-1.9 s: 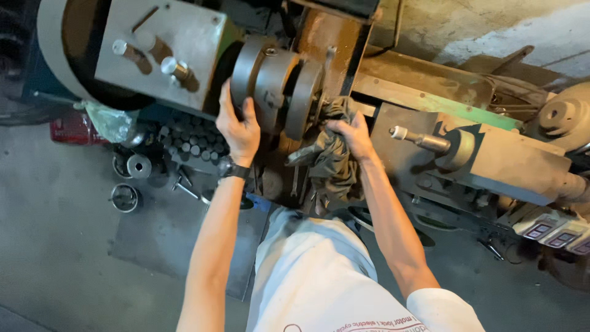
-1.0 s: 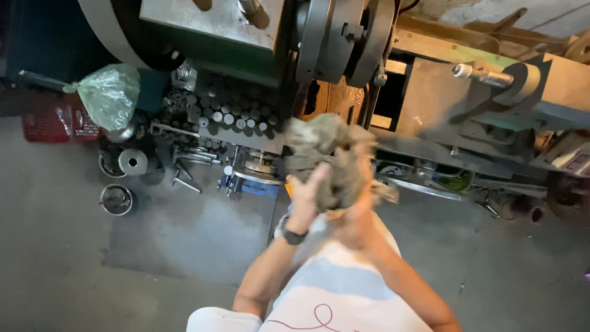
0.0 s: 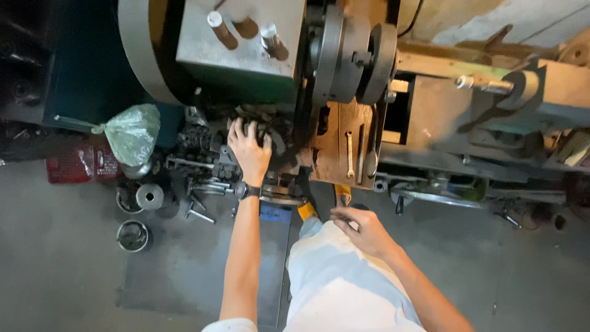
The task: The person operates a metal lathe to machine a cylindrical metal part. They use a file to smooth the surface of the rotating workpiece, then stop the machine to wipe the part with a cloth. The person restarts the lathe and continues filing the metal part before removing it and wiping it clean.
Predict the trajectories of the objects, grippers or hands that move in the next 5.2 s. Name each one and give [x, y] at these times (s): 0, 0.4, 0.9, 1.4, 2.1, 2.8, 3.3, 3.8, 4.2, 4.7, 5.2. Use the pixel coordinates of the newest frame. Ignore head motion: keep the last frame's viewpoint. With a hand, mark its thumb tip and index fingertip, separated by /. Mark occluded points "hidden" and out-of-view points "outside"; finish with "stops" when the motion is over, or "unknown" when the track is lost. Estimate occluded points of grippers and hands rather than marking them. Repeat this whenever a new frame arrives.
shiny cylindrical metal part: [271, 39] [267, 39] [346, 167] [432, 147] [401, 62] stops
round steel lathe chuck: [352, 58] [352, 58] [352, 58] [352, 58] [353, 45] stops
left hand: [264, 138]/[254, 123] [267, 167]/[244, 156] [338, 185]/[326, 162] [437, 148]/[451, 120] [365, 7]/outside [363, 7]/outside [361, 8]/outside [366, 8]/outside [362, 9]/outside stops
right hand: [336, 220]/[330, 210] [264, 60]/[265, 13] [328, 171]/[334, 160] [413, 161]/[416, 146] [399, 69]/[404, 58] [397, 67]/[400, 55] [393, 72]/[394, 58] [422, 14]/[379, 22] [423, 6]/[379, 23] [412, 9]/[375, 26] [415, 11]/[399, 46]

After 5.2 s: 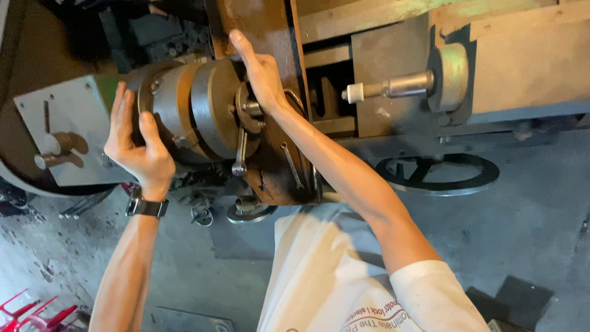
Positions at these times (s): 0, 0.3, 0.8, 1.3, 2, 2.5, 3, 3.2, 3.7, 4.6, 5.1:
shiny cylindrical metal part: [254, 109] [254, 109] [254, 109] [254, 109] hidden hidden hidden hidden hidden hidden [165, 138]
round steel lathe chuck: [187, 113] [185, 113] [185, 111] [199, 110] [215, 104] [196, 112] [218, 75] [213, 74] [210, 75] [209, 69] [197, 120]
long bent metal rod: [311, 157] [311, 157] [311, 157] [311, 157] [311, 157] [277, 191] [252, 189] [254, 186] [253, 182] [293, 223] [303, 142]
left hand: [141, 112]/[128, 89] [142, 112]/[129, 91] [141, 112]/[129, 91] [139, 114]/[125, 96] [153, 111]/[128, 89] [148, 129]/[113, 113] [269, 97]/[281, 76] [271, 101]/[273, 84] [261, 99]/[269, 87] [291, 94]/[269, 85] [157, 156]/[146, 137]
right hand: [235, 41]/[257, 75] [234, 39]/[224, 41] [227, 42]/[253, 74] [330, 143]/[328, 145] [313, 180]/[320, 181] [291, 211]/[287, 210] [260, 196]/[252, 186] [257, 193]/[250, 183] [255, 191]/[249, 183] [293, 222]/[289, 218] [305, 177]/[310, 164]

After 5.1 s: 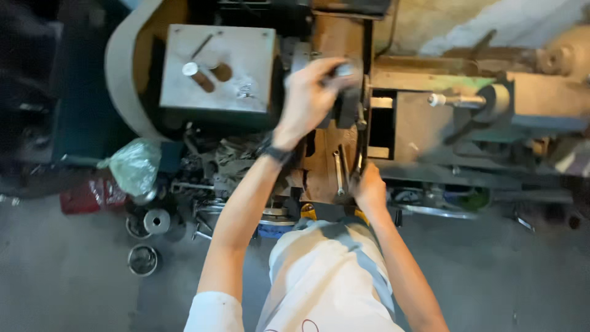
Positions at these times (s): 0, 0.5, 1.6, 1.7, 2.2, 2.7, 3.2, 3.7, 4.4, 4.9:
shiny cylindrical metal part: [343, 71] [244, 84] hidden hidden hidden [236, 82] stops
long bent metal rod: [361, 148] hidden [374, 151] stops
small flat file: hidden hidden hidden [552, 157] [566, 163] [503, 213] [414, 217] [395, 155] [371, 103] [367, 99]
left hand: [345, 75]/[342, 60] [276, 87]/[261, 69] [320, 273]/[319, 275] [321, 261]/[321, 265] [342, 252]/[338, 250] [486, 217]/[488, 210] [406, 205]/[405, 200] [309, 194]/[310, 187] [230, 87]/[215, 72] [213, 96]/[192, 78]
right hand: [359, 176]/[362, 168] [524, 205]/[542, 204] [579, 170]/outside [553, 161]/[560, 155] [571, 178]/[570, 168] [518, 223]/[520, 226] [416, 213]/[413, 207] [394, 150]/[391, 150] [380, 105]/[369, 105] [367, 104]/[363, 94]

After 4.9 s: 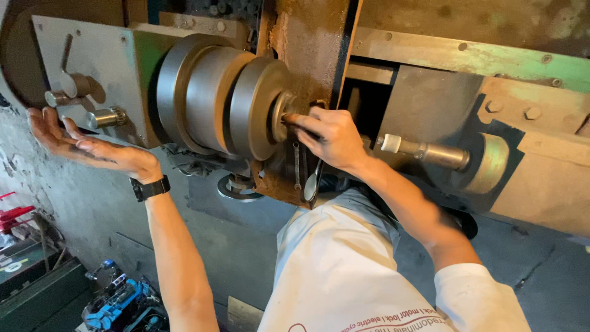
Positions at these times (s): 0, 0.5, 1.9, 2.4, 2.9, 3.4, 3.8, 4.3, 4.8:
left hand: [82, 144]/[42, 134] [89, 141]/[48, 125] [96, 138]/[50, 116] [97, 135]/[49, 105] [98, 134]/[49, 104] [97, 133]/[49, 106] [98, 133]/[49, 104] [100, 136]/[50, 103] [98, 132]/[55, 102]
right hand: [297, 130]/[291, 117] [301, 143]/[289, 121] [301, 145]/[274, 128] [302, 146]/[275, 129] [302, 147]/[273, 122] [297, 144]/[274, 131] [299, 142]/[275, 125] stops

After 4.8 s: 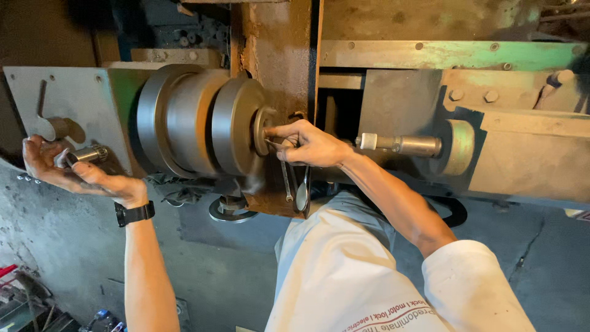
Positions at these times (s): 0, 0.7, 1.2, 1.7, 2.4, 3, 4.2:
left hand: [79, 171]/[31, 148] [78, 169]/[28, 145] [81, 170]/[34, 141] stops
right hand: [278, 154]/[254, 140] [279, 154]/[256, 138] [281, 155]/[257, 141] [286, 156]/[259, 145] [283, 156]/[263, 149] [285, 156]/[269, 151] [289, 156]/[259, 141]

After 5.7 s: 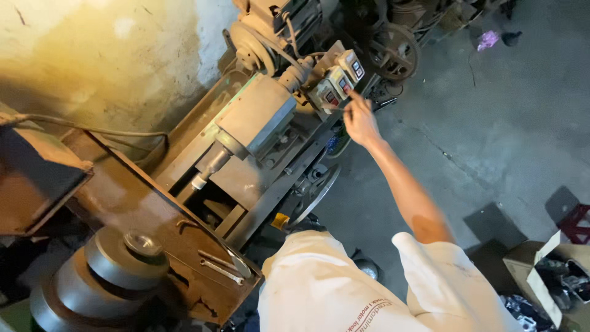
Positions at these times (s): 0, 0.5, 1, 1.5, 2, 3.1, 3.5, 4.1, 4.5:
round steel lathe chuck: [103, 281] [103, 281] [103, 281] [103, 281] [100, 283] [113, 270] [107, 275] stops
small silver wrench: [221, 271] [221, 271] [221, 271] [221, 271] [225, 289] [181, 248] [176, 249] [175, 230] [163, 237]
right hand: [344, 115]/[346, 114] [300, 118]/[297, 116] [250, 229]/[245, 229] [233, 265]/[235, 265] [229, 288]/[233, 287] [192, 261]/[173, 247] [185, 264]/[176, 248] [193, 241]/[170, 226] [175, 246]/[171, 245]

